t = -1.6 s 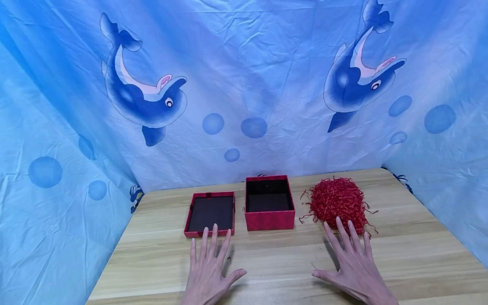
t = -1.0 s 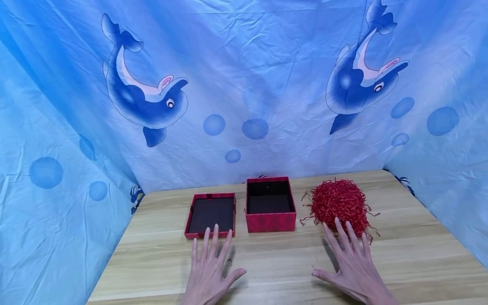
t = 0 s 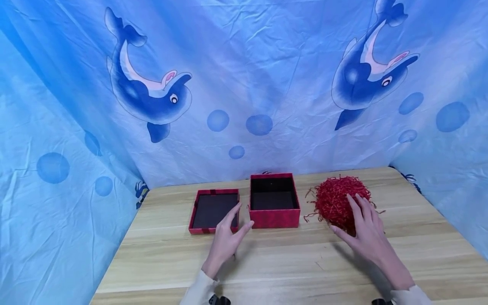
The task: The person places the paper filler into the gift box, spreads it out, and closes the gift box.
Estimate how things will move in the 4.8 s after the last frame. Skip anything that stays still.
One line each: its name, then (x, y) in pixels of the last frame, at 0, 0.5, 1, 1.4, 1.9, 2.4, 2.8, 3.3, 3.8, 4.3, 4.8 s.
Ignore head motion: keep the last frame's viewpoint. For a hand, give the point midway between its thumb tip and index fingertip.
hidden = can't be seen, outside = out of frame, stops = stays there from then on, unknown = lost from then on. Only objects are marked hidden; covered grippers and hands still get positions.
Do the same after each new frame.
red shredded paper filler: (342, 199) (342, 199) (339, 199) (338, 199) (338, 199) (337, 199) (337, 199) (338, 196) (338, 192) (335, 185) (326, 179)
left hand: (243, 214) (245, 209) (248, 205) stops
right hand: (339, 212) (341, 204) (341, 200) (340, 197) (339, 195) (338, 200) (344, 202) (350, 197) (351, 193) (347, 184) (338, 179)

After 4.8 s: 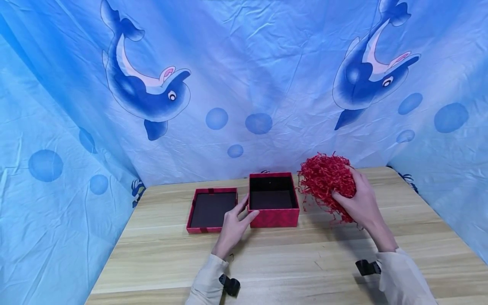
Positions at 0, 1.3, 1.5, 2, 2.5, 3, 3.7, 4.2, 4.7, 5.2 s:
red shredded paper filler: (326, 179) (294, 179) (290, 180) (278, 181) (270, 184) (267, 184) (265, 188) (268, 191) (274, 188) (274, 188)
right hand: (338, 179) (303, 177) (298, 177) (285, 178) (275, 180) (269, 180) (261, 178) (267, 182) (272, 207) (275, 215)

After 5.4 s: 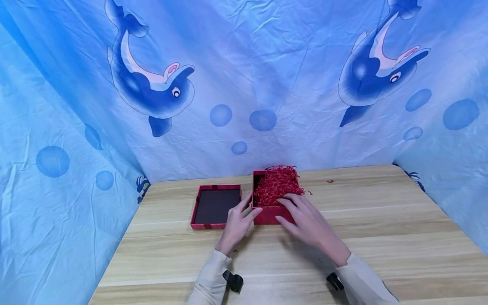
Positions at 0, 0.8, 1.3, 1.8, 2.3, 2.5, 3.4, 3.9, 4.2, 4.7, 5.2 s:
red shredded paper filler: (278, 186) (277, 185) (277, 185) (270, 188) (268, 188) (267, 188) (267, 190) (265, 189) (272, 185) (275, 186) (267, 191)
right hand: (274, 210) (262, 206) (262, 207) (271, 188) (267, 183) (266, 183) (265, 190) (261, 188) (261, 205) (263, 212) (260, 193)

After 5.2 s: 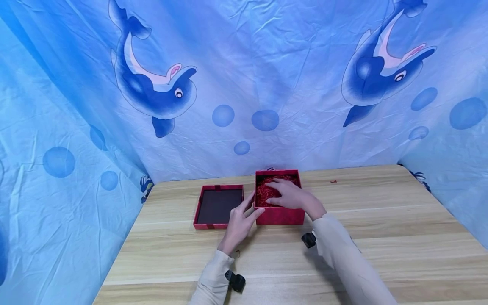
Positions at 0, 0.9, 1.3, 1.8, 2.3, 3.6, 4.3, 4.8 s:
red shredded paper filler: (269, 191) (272, 188) (276, 183) (278, 187) (278, 184) (278, 192) stops
left hand: (254, 201) (255, 201) (255, 201) (254, 201) (254, 201) (222, 212) (199, 218) (195, 219)
right hand: (263, 193) (261, 196) (261, 199) (262, 202) (261, 196) (275, 218) (256, 225) (243, 227)

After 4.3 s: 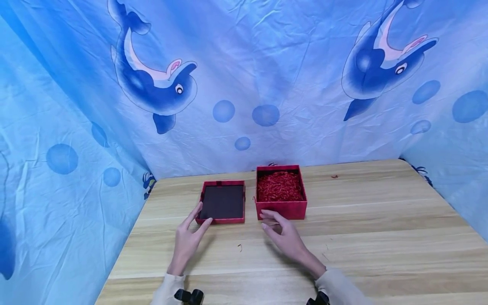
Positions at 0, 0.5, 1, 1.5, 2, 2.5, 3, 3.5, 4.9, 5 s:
red gift box lid with bow: (223, 202) (223, 202) (223, 202) (222, 202) (221, 203) (221, 203) (222, 199) (223, 196) (226, 189) (226, 188)
left hand: (201, 213) (196, 214) (195, 215) (196, 215) (196, 216) (195, 217) (195, 214) (195, 211) (197, 203) (198, 203)
right hand: (257, 220) (244, 222) (238, 217) (237, 212) (235, 213) (236, 212) (237, 210) (237, 207) (239, 200) (241, 199)

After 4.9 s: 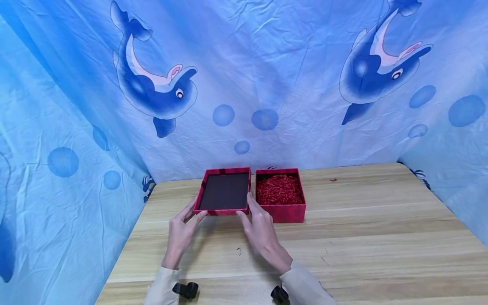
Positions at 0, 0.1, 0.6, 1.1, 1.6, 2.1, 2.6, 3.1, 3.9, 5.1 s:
red gift box lid with bow: (225, 191) (225, 191) (236, 187) (249, 184) (259, 183) (268, 182) (275, 181) (277, 181) (278, 172) (276, 175)
left hand: (196, 206) (197, 206) (209, 202) (223, 199) (234, 197) (243, 195) (249, 193) (252, 192) (252, 187) (245, 175)
right hand: (239, 202) (240, 202) (252, 200) (266, 197) (278, 196) (287, 195) (293, 193) (296, 192) (300, 182) (297, 171)

